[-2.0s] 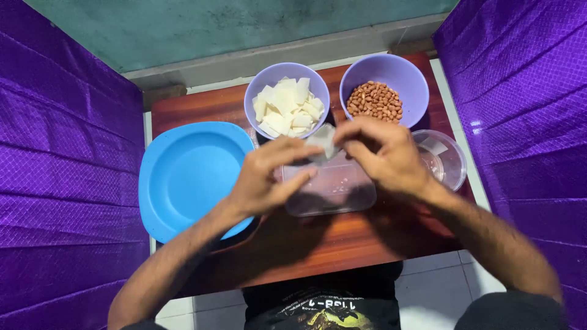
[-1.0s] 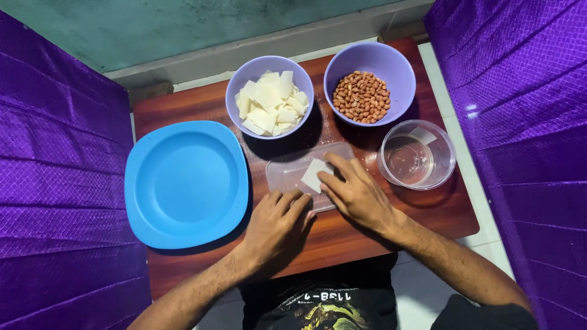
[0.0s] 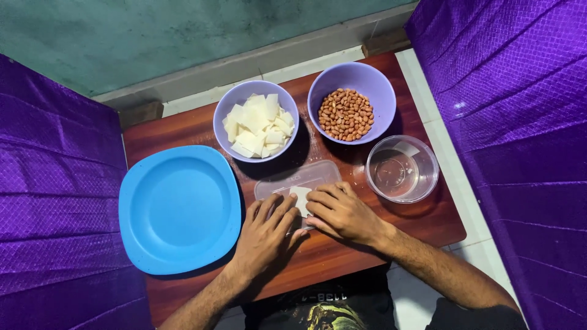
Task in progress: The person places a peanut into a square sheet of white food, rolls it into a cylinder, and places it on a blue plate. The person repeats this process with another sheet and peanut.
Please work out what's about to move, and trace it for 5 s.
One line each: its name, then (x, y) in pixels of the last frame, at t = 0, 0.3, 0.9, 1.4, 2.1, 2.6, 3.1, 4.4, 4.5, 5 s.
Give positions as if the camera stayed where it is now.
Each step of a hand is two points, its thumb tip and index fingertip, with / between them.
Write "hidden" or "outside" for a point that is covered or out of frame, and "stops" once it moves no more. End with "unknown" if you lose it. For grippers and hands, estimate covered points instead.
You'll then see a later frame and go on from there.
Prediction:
square white food sheet: (301, 199) (301, 200) (300, 221) (291, 215) (289, 189) (293, 198) (291, 206) (288, 193) (290, 194) (293, 194)
left hand: (308, 228)/(297, 209) (303, 229)/(297, 214) (301, 236)/(301, 227) (285, 217)/(271, 196) (280, 197)/(258, 169) (281, 205)/(269, 180) (283, 205)/(270, 181) (284, 208)/(278, 186) (286, 208)/(283, 191) (281, 202)/(270, 182)
right hand: (306, 220)/(308, 207) (312, 211)/(310, 207) (308, 222)/(306, 216) (302, 218)/(300, 209) (301, 180)/(298, 175) (293, 206)/(288, 180) (294, 197)/(292, 191) (295, 197)/(295, 168) (295, 197)/(293, 168) (298, 193)/(299, 173)

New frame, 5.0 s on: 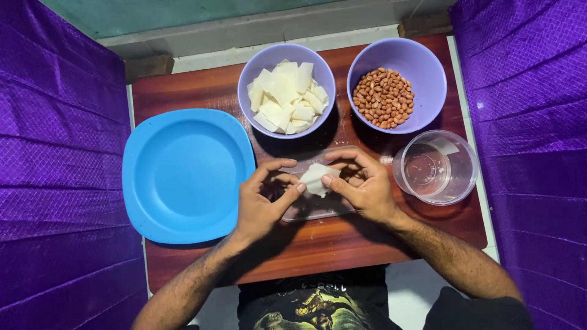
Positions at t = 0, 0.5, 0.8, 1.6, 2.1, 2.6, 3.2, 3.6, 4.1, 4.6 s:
square white food sheet: (317, 179) (316, 180) (318, 178) (318, 192) (320, 191) (313, 187) (319, 195) (313, 189) (312, 185) (314, 191)
left hand: (303, 186)/(294, 162) (302, 192)/(293, 161) (305, 190)/(291, 161) (311, 191)/(309, 187) (312, 193)/(308, 179) (303, 186)/(301, 183) (317, 207)/(312, 203) (311, 193)/(308, 189) (299, 185)/(297, 186) (315, 197)/(310, 185)
right hand: (323, 180)/(326, 157) (326, 179)/(329, 159) (327, 179)/(331, 159) (320, 195)/(319, 165) (322, 190)/(323, 160) (321, 191)/(322, 160) (324, 183)/(330, 152) (317, 189)/(317, 165) (324, 186)/(326, 156) (317, 190)/(320, 166)

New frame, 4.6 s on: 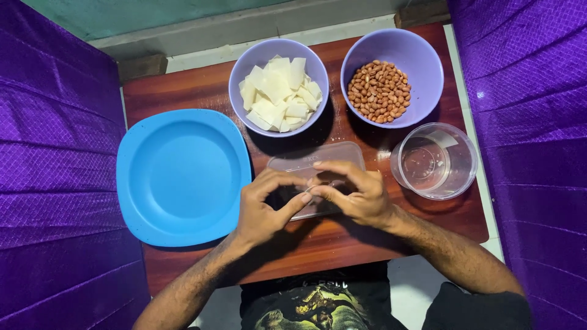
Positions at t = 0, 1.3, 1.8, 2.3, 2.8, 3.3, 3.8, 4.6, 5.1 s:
square white food sheet: (309, 189) (305, 177) (308, 174) (317, 172) (314, 177) (312, 167) (316, 165) (313, 178) (314, 186)
left hand: (310, 194)/(304, 182) (302, 193)/(305, 187) (309, 196)/(306, 177) (321, 209)/(320, 186) (314, 204)/(312, 179) (314, 202)/(312, 175) (314, 200)/(312, 174) (309, 200)/(310, 184) (307, 192)/(307, 176)
right hand: (313, 188)/(315, 163) (318, 182)/(307, 159) (323, 181)/(316, 159) (330, 163)/(333, 137) (324, 167)/(323, 145) (327, 170)/(326, 144) (325, 167)/(328, 138) (320, 176)/(321, 149) (320, 175)/(321, 152)

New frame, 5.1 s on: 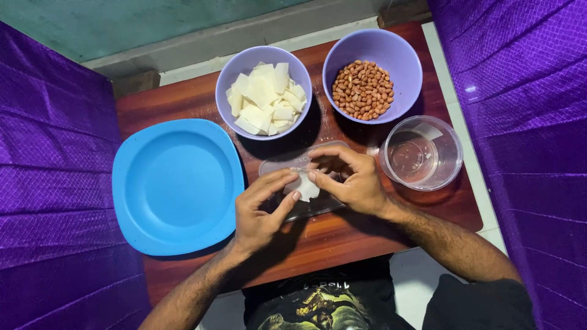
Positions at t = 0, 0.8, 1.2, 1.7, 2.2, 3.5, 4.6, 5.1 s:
left hand: (299, 192)/(297, 176) (295, 191)/(289, 172) (297, 191)/(292, 171) (292, 189)/(291, 174) (293, 188)/(290, 172) (293, 191)/(284, 163) (308, 202)/(309, 194) (304, 195)/(301, 192)
right hand: (310, 175)/(309, 152) (309, 179)/(307, 168) (307, 179)/(303, 144) (307, 188)/(301, 178) (302, 195)/(296, 184) (304, 193)/(303, 177) (310, 178)/(306, 149) (306, 180)/(303, 168)

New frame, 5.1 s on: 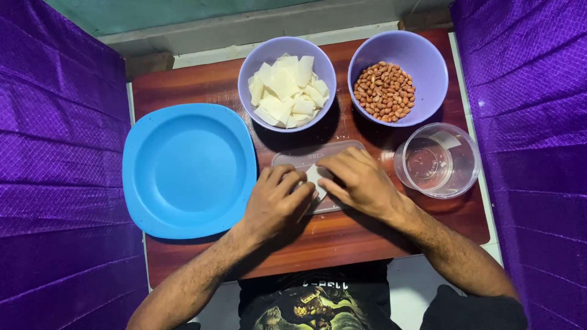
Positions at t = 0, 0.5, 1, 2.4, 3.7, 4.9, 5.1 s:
left hand: (316, 191)/(313, 189) (318, 193)/(322, 187) (317, 195)/(321, 187) (366, 73)/(363, 74) (330, 137)/(334, 130) (323, 197)/(320, 191) (321, 197)/(319, 192)
right hand: (318, 177)/(317, 164) (326, 185)/(327, 181) (331, 189)/(328, 180) (392, 71)/(383, 74) (386, 106)/(385, 105) (325, 188)/(326, 186) (325, 189)/(325, 187)

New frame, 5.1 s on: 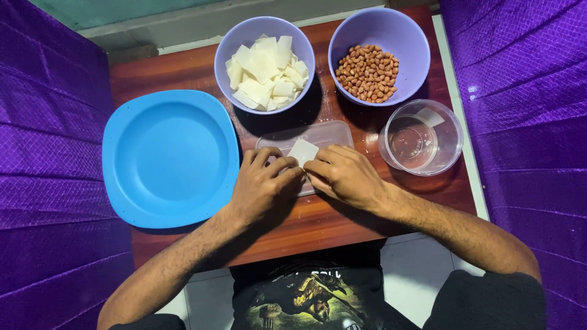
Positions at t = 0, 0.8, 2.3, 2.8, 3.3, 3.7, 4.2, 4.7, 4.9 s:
left hand: (303, 178)/(301, 173) (298, 171)/(299, 169) (301, 166)/(301, 165) stops
right hand: (308, 171)/(309, 170) (314, 174)/(310, 168) (308, 168)/(310, 166) (307, 167)/(308, 166) (307, 166)/(308, 163) (307, 164)/(309, 161) (309, 165)/(311, 162) (310, 163)/(310, 157) (308, 163)/(307, 156)

